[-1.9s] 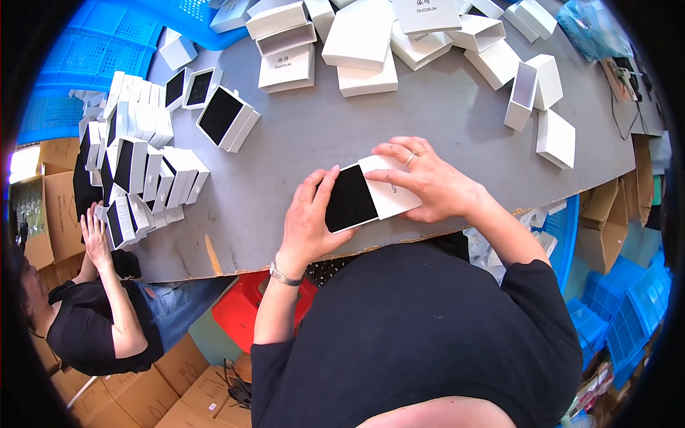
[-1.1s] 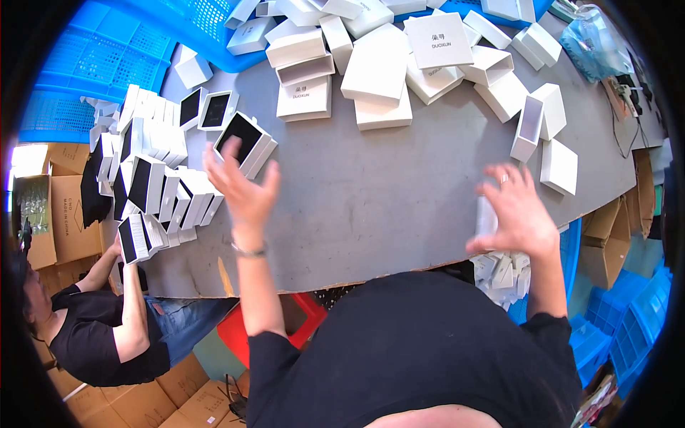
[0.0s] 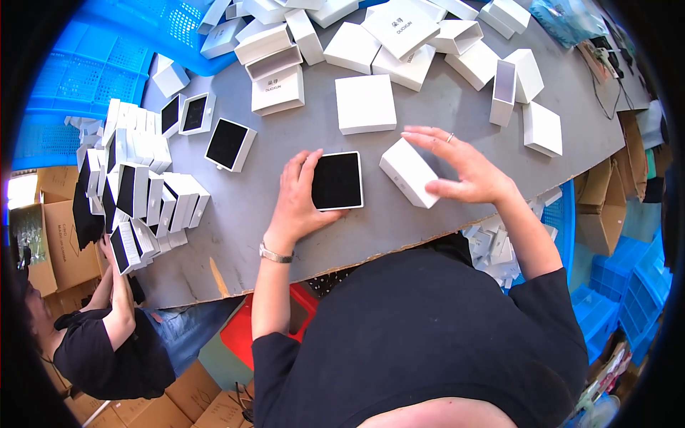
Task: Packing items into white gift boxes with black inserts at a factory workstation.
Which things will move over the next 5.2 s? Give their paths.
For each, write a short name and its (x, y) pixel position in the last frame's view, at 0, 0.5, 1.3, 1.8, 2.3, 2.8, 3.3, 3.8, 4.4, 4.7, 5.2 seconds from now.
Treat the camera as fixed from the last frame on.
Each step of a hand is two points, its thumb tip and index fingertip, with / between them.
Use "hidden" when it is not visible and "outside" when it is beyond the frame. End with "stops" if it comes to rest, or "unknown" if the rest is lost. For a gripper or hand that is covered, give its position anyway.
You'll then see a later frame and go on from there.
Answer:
white tray with black insert: (337, 181) (333, 201) (353, 207) (358, 219) (357, 210) hidden hidden hidden hidden hidden hidden
white box sleeve: (410, 172) (415, 184) (397, 199) (399, 196) (398, 203) (374, 217) (551, 201) hidden hidden hidden hidden
white tray with black insert: (229, 144) (229, 144) (229, 144) (229, 144) (229, 144) (229, 144) (241, 135) (299, 180) (285, 173) (291, 181) (307, 193)
white box sleeve: (365, 104) (365, 104) (365, 104) (365, 104) (365, 104) (365, 104) (357, 98) (331, 103) (350, 166) (346, 159) (352, 174)
left hand: (338, 211)/(319, 150) (341, 226)/(305, 181) (356, 234)/(335, 181) (355, 242)/(346, 191) (364, 232)/(340, 180) (359, 191)/(328, 141) (259, 152)/(220, 131) (318, 201)/(282, 162) (310, 197)/(267, 160) (316, 203)/(277, 162) (329, 218)/(302, 168)
right hand: (433, 175)/(411, 133) (428, 200)/(409, 160) (409, 221)/(380, 181) (416, 215)/(379, 184) (409, 222)/(375, 189) (386, 233)/(354, 196) (364, 138)/(374, 91) (348, 123)/(327, 81) (384, 177)/(344, 146) (380, 179)/(352, 152) (380, 194)/(349, 175)

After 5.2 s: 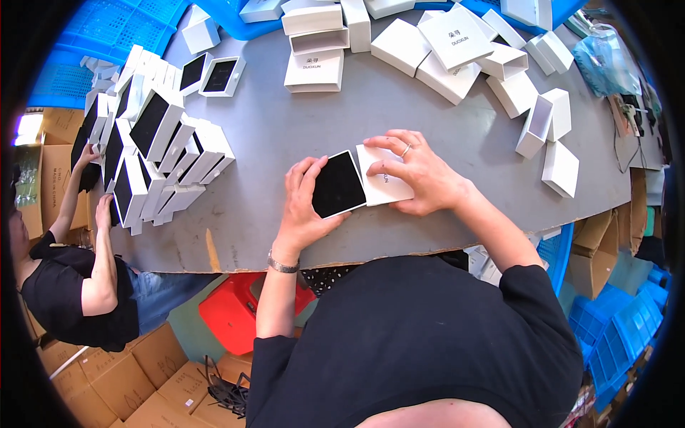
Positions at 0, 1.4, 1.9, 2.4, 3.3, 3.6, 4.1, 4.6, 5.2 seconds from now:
white box sleeve: (384, 174) (542, 200) stops
white tray with black insert: (155, 122) (324, 177) (339, 182) (336, 190) (360, 182) (360, 191) (357, 189) hidden hidden
white box sleeve: (355, 24) (359, 59) (415, 139) (405, 158) (408, 185) (399, 183) (392, 185) (398, 190) hidden
white tray with black insert: hidden (168, 133) (168, 133) (168, 133) (168, 133) (168, 133) (168, 133) (168, 133) (193, 126)
white box sleeve: (314, 71) (314, 71) (314, 71) (314, 71) (314, 71) (314, 71) (314, 71) (314, 71) (295, 99)
left hand: (342, 213)/(326, 158) (335, 215)/(325, 179) (338, 213)/(323, 169) (342, 220)/(319, 181) (345, 207)/(345, 164) (346, 214)/(346, 168) (365, 210)/(331, 148) (317, 155)/(273, 127) (220, 137)/(205, 133)
right hand: (399, 199)/(374, 174) (390, 88)/(375, 69) (417, 166)/(407, 122) (416, 182)/(406, 137) (414, 202)/(382, 150) (413, 203)/(369, 157) (395, 207)/(353, 153) (406, 208)/(382, 157) (315, 120)/(295, 90)

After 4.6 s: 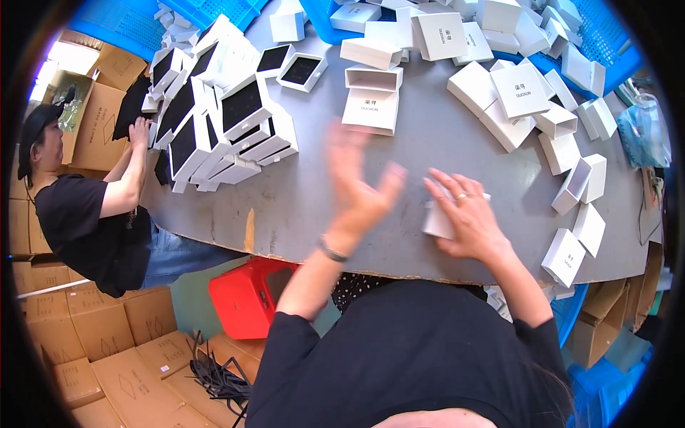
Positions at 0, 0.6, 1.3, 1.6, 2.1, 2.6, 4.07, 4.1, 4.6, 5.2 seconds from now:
white tray with black insert: (246, 106) (272, 105) (377, 197) (379, 204) (387, 209) (394, 210) hidden hidden hidden hidden
white box sleeve: (370, 110) (370, 109) (430, 191) (423, 202) (420, 201) (429, 205) (554, 243) stops
white tray with black insert: hidden hidden (247, 120) (247, 120) (247, 120) (247, 120) (406, 218) (413, 228) (409, 236) (412, 213)
white box sleeve: (520, 90) (520, 90) (520, 90) (520, 90) (520, 90) (520, 90) (520, 90) (520, 90) (455, 140) (465, 218)
left hand: (382, 166)/(348, 129) (292, 124)/(279, 115) (375, 224)/(373, 205) (378, 230)/(373, 205) (394, 232)/(373, 188) (390, 203)/(380, 153) (391, 252)/(385, 253) (395, 260)/(389, 260) (390, 261)/(378, 258) (401, 241)/(390, 218)
right hand: (446, 236)/(437, 182) (383, 134)/(371, 101) (438, 215)/(434, 184) (430, 227)/(423, 195) (426, 228)/(416, 195) (430, 233)/(424, 204) (459, 214)/(466, 199) (461, 210)/(465, 188) (458, 159)/(468, 128) (467, 241)/(459, 189)

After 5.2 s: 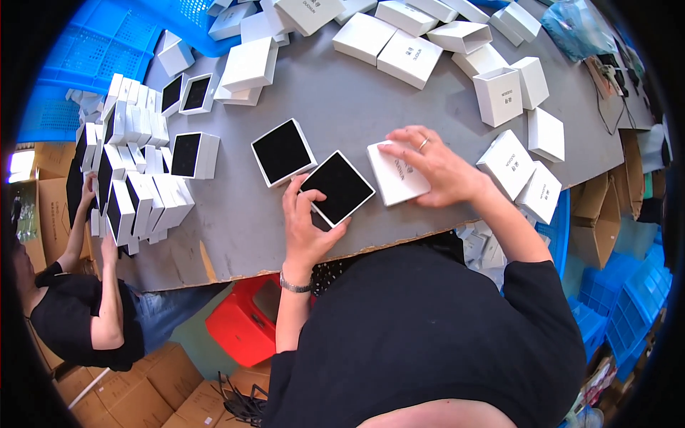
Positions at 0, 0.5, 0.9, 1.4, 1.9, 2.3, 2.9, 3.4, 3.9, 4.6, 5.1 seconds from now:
white tray with black insert: (337, 188) (343, 192) (354, 196) hidden hidden hidden hidden hidden hidden hidden hidden
white box sleeve: (397, 172) (392, 177) (399, 179) (410, 167) hidden hidden hidden hidden hidden hidden hidden
white tray with black insert: (283, 153) (283, 153) (283, 153) (283, 153) (347, 156) (349, 169) (350, 183) (349, 185) (348, 183) hidden hidden
white box sleeve: (498, 96) (498, 96) (498, 96) (498, 96) (504, 94) (400, 166) (400, 171) (398, 171) (398, 169) (377, 179) hidden
white tray with black insert: (188, 155) (188, 155) (188, 155) (188, 155) (188, 155) (188, 155) (188, 155) (188, 155) (188, 155) (188, 155) (208, 148)
left hand: (345, 218)/(323, 201) (340, 219)/(324, 204) (355, 226)/(332, 203) (402, 203)/(367, 135) (344, 190)/(334, 149) (356, 204)/(334, 156) (346, 221)/(339, 169) (346, 222)/(340, 178) (347, 222)/(337, 183) (342, 170)/(300, 129) (220, 165)/(205, 147)
right hand: (412, 194)/(379, 146) (404, 195)/(371, 151) (404, 200)/(372, 156) (402, 195)/(386, 145) (487, 122)/(518, 86) (414, 199)/(391, 150) (416, 202)/(387, 154) (416, 200)/(383, 159) (414, 196)/(385, 162) (400, 204)/(370, 171) (398, 98)/(406, 52)

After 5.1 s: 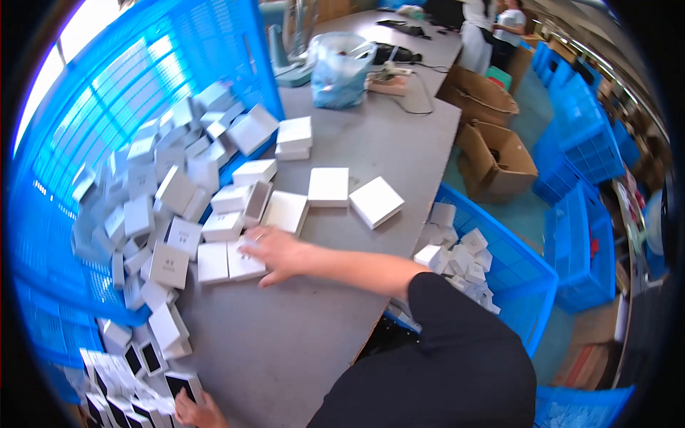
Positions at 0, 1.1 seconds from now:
white tray with black insert: (183, 391) (261, 375)
white box sleeve: (246, 259) (290, 338)
left hand: (202, 395)/(183, 388) (288, 375)/(253, 359)
right hand: (265, 280)/(244, 245) (317, 344)/(280, 336)

